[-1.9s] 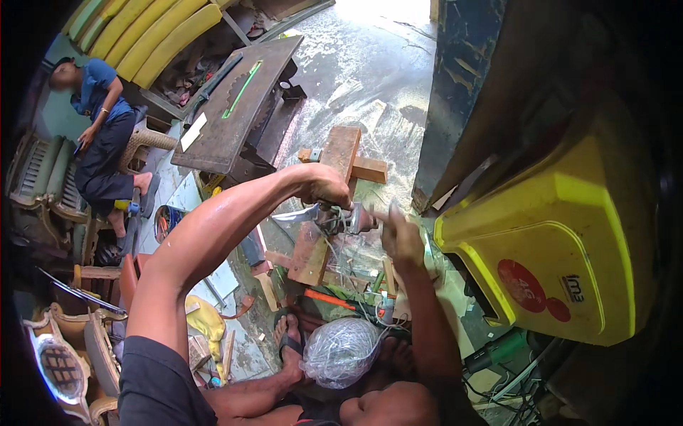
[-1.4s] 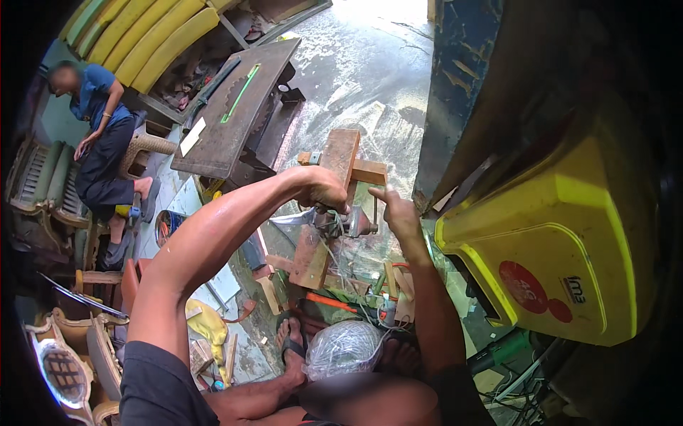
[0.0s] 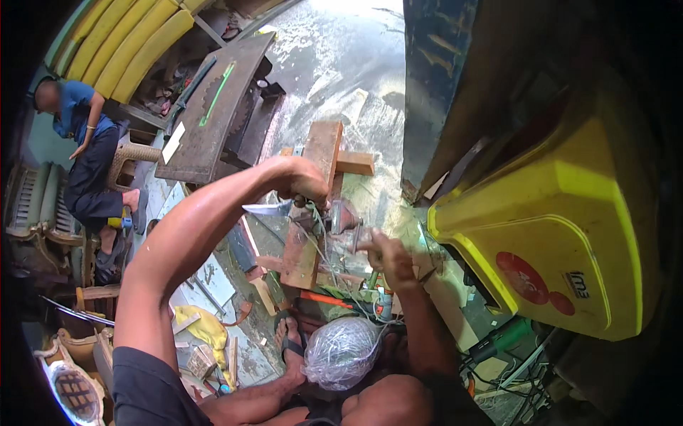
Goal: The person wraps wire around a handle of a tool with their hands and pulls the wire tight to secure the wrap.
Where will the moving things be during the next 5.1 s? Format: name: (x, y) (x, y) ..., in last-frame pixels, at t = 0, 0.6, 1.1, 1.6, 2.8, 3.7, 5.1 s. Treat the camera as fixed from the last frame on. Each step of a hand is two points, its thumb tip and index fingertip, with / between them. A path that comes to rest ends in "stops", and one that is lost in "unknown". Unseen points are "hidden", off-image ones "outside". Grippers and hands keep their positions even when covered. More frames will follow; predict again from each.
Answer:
length of white cord: (323, 243) (324, 236) (322, 238) (324, 238) (323, 231) (322, 232) (342, 227)
steel blade with forked handle: (277, 209) (284, 203) (276, 206) (279, 201) (287, 194) (306, 183) (310, 187)
metal vise handle: (356, 237) (383, 210) (354, 241) (356, 211) (357, 205) (359, 219) (355, 200)
left hand: (325, 209)/(304, 205) (331, 209)/(307, 204) (328, 211)/(304, 208) (330, 211)/(307, 208) (332, 212)/(313, 209) (332, 201)/(318, 198) (329, 214)/(324, 189)
right hand: (375, 220)/(358, 235) (381, 205)/(375, 225) (373, 218)/(358, 240) (375, 194)/(354, 216) (366, 195)/(355, 205) (344, 237)/(365, 208) (357, 237)/(356, 237)

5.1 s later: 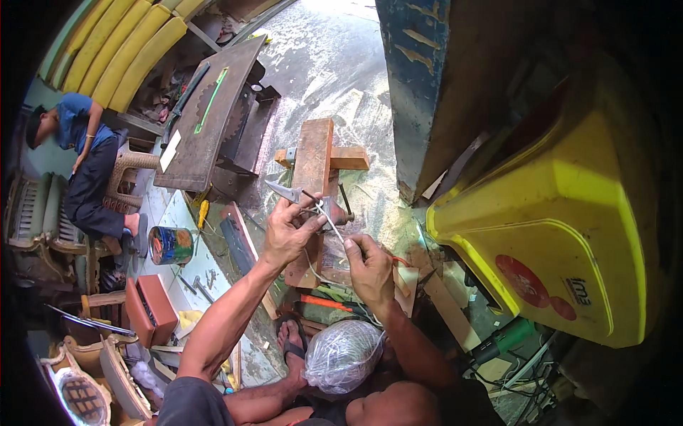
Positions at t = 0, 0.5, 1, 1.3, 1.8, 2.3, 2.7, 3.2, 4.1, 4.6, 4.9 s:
length of white cord: (336, 232) (340, 238) (331, 245) (330, 245) (332, 254) (337, 252) (338, 252) (344, 235) (350, 261) (357, 217) (360, 215)
left hand: (323, 220)/(316, 195) (297, 204)/(299, 202) (318, 231)/(309, 236) (323, 232)/(308, 238) (326, 236)/(306, 245) (330, 235)/(314, 246) (340, 239)/(332, 245) (339, 243)/(353, 240) (338, 241)/(353, 234) (318, 221)/(325, 225) (325, 222)/(327, 228)
right hand: (351, 242)/(350, 242) (358, 266)/(357, 258) (343, 271)/(342, 264) (342, 278)/(339, 262) (345, 299)/(341, 278) (351, 304)/(349, 292) (336, 302)/(337, 282) (344, 275)/(349, 268) (353, 257)/(351, 257) (392, 216)/(397, 215) (380, 206)/(388, 198)

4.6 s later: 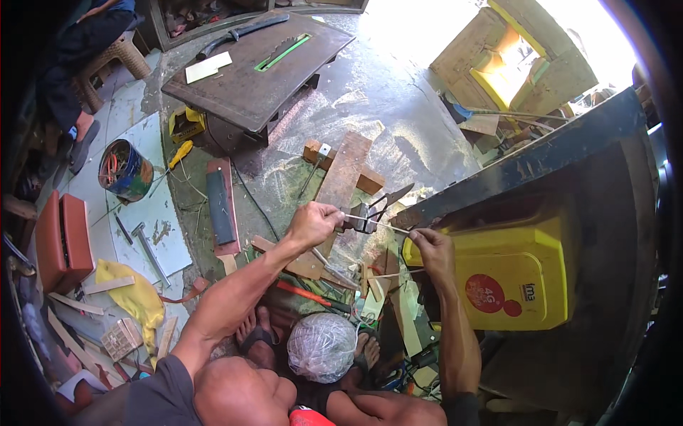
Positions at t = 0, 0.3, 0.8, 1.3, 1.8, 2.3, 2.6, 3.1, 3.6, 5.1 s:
length of white cord: (381, 225) (396, 224) (384, 213) (401, 218) (377, 184) (358, 182) (351, 176) (363, 140) (369, 135) (329, 156)
left hand: (344, 216)/(341, 222) (345, 219)/(337, 225) (349, 222)/(341, 228) (348, 223)/(342, 231) (349, 223)/(343, 232) (348, 229)/(341, 235) (343, 227)/(337, 233) (339, 214)/(331, 215) (361, 167)/(348, 178) (330, 192)/(322, 179)
right hand: (414, 233)/(410, 234) (434, 223)/(437, 220) (418, 175)/(427, 186) (465, 213)/(463, 203) (387, 105)/(394, 108) (343, 129)/(348, 131) (347, 134)/(348, 137) (365, 84)/(365, 83) (372, 89)/(379, 80) (378, 154)/(373, 140)

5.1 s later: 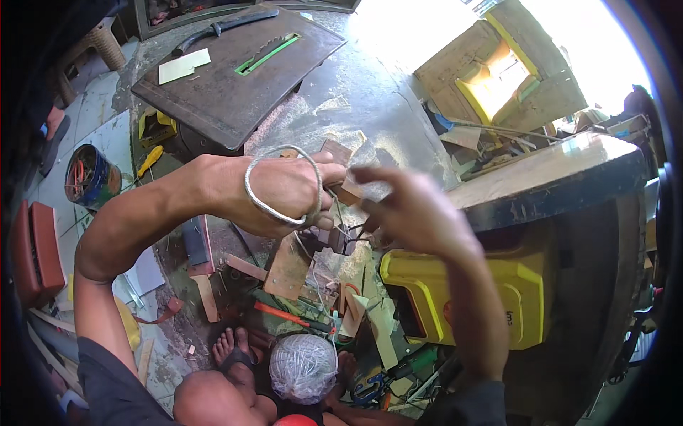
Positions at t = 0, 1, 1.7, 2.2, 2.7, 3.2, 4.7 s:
length of white cord: (318, 190) (303, 187) (310, 199) (309, 206) (308, 217) (300, 201) (297, 207)
orange-handled scissors: (348, 295) (348, 295) (348, 295) (402, 321) (332, 299) (346, 294) (343, 302)
left hand: (319, 233)/(308, 215) (268, 135)/(246, 124) (284, 147)/(240, 147) (297, 159)/(241, 165) (288, 167)/(243, 171) (273, 146)/(226, 152) (270, 166)/(225, 165)
right hand: (373, 191)/(366, 171) (373, 345)/(372, 342) (359, 323)/(364, 321) (397, 312)/(393, 313) (332, 319)/(343, 309) (348, 303)/(352, 293) (350, 329)/(352, 324)

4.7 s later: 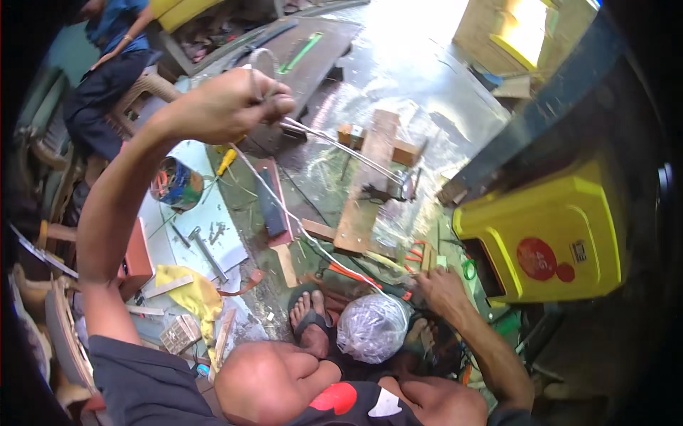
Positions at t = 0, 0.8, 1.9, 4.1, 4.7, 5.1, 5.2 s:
length of white cord: (323, 136) (318, 144) (316, 156) (307, 175) (309, 174) (308, 176) (313, 173)
green-handled shears: (393, 265) (308, 261) (246, 254) (261, 234) (270, 241) (266, 227) (269, 220)
left hand: (292, 109)/(264, 118) (298, 115)/(270, 135) (291, 136)/(272, 147) (280, 168)/(261, 188) stops
right hand: (425, 286)/(427, 281) (343, 271)/(339, 243) (243, 263)/(242, 251) (255, 198)/(254, 200) (267, 204)/(262, 203) (258, 176)/(257, 190) (261, 163)/(249, 182)

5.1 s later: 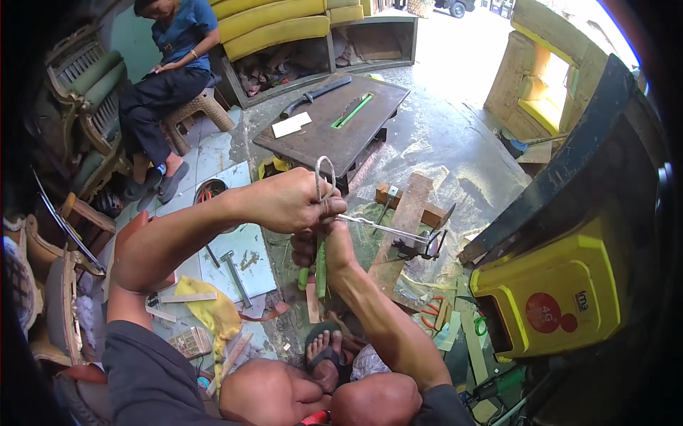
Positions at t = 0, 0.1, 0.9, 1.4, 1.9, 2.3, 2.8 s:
plastic-wrapped ball of cord: (368, 363) (368, 363) (368, 363) (372, 365) (233, 275) (228, 255) (228, 255)
length of white cord: (363, 222) (367, 220) (366, 209) (356, 208) (348, 211) (357, 212) (350, 199)
green-handled shears: (316, 259) (318, 254) (352, 310) hidden hidden hidden hidden
left hand: (344, 207)/(322, 219) (344, 209)/(322, 221) (346, 189)/(323, 201) (346, 191)/(319, 203) (339, 194)/(318, 206) (332, 185)/(312, 204) (313, 153)/(313, 175)
right hand: (314, 215)/(312, 227) (317, 204)/(304, 219) (330, 278)/(329, 280) (398, 373)/(397, 340) (302, 288)/(305, 261) (383, 241)/(392, 228) (425, 151)/(432, 155)

